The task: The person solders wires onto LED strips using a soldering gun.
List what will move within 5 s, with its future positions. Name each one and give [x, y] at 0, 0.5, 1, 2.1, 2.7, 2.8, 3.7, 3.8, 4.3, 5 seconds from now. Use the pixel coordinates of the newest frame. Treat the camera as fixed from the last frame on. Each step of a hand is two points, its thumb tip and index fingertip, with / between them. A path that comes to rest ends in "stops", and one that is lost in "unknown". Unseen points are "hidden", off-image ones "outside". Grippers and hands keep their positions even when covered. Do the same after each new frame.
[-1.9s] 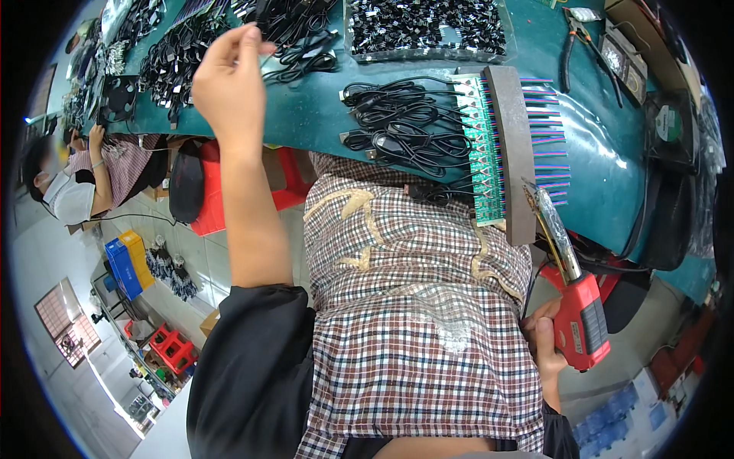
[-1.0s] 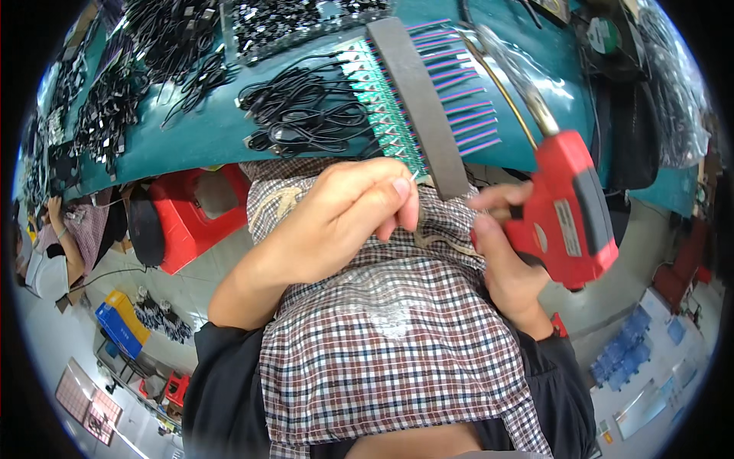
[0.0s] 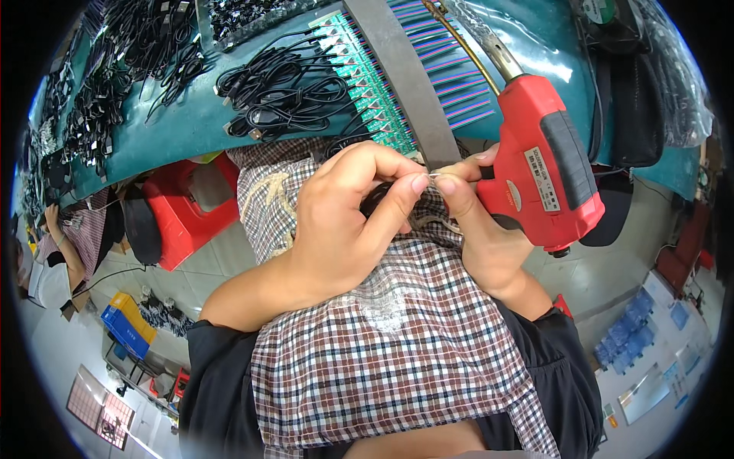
red soldering gun: [533, 132] [549, 157] [535, 242] [533, 245] [530, 247] [530, 245] [540, 248] [545, 247] [554, 233] [547, 228]
coiled black USB cable: [375, 199] [348, 176] hidden hidden hidden hidden hidden hidden [344, 159] [344, 159]
left hand: [419, 183]/[412, 182] [380, 153]/[373, 151] [382, 142]/[375, 139] [384, 143]/[374, 144] stops
right hand: [446, 180]/[454, 168] [465, 203]/[469, 200] [487, 281]/[489, 268] [486, 284]/[491, 266] [485, 289]/[491, 266] [484, 289]/[490, 266] [490, 285]/[495, 267] [490, 285]/[496, 267] [512, 264]/[511, 259] [508, 260]/[507, 256]

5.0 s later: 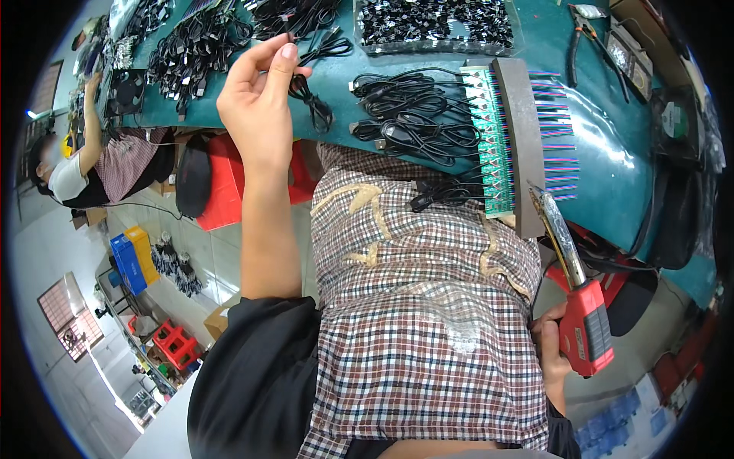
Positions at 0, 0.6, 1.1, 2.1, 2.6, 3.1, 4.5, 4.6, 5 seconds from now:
red soldering gun: [583, 304] [604, 225] [614, 229] [563, 318] [560, 314] [565, 324] stops
coiled black USB cable: [310, 101] [455, 218] [476, 251] hidden hidden hidden [469, 217] stops
left hand: [289, 47]/[286, 41] [501, 225]/[500, 217] [505, 251]/[511, 240] [480, 192]/[489, 186] [480, 190]/[487, 181] [480, 190]/[487, 181] [481, 208]/[472, 206] stops
right hand: [544, 322]/[543, 320] [529, 250]/[553, 226] [531, 251]/[561, 233] [516, 343]/[527, 324] [514, 339]/[526, 323] [516, 347]/[529, 328] stops

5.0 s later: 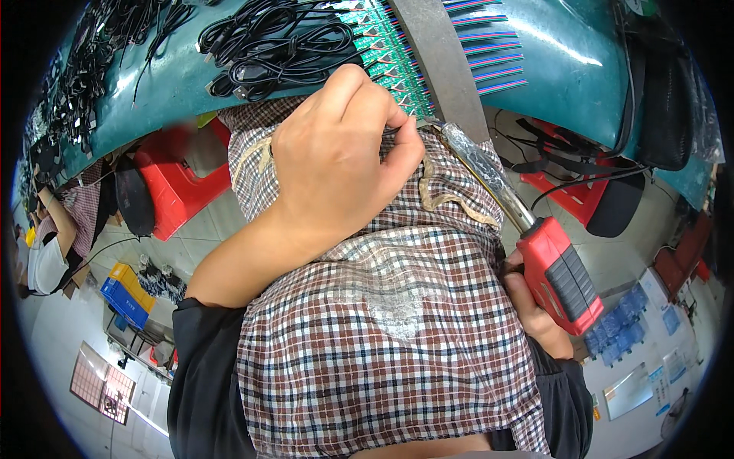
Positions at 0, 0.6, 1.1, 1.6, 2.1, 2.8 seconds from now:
red soldering gun: [547, 247] [553, 252] [566, 255] [615, 204] [618, 181] [549, 38]
coiled black USB cable: [388, 141] [393, 144] [395, 143] [395, 146] [390, 146] [337, 123]
left hand: [401, 125]/[386, 126] [401, 128]/[389, 128] [398, 122]/[389, 126] [401, 128]/[389, 129] [401, 130]/[387, 132] [334, 25]/outside
right hand: [494, 284]/[506, 257] [496, 289]/[505, 264] [504, 286]/[512, 262] [552, 225]/[561, 202] [546, 205]/[556, 181] [463, 100]/[526, 54]

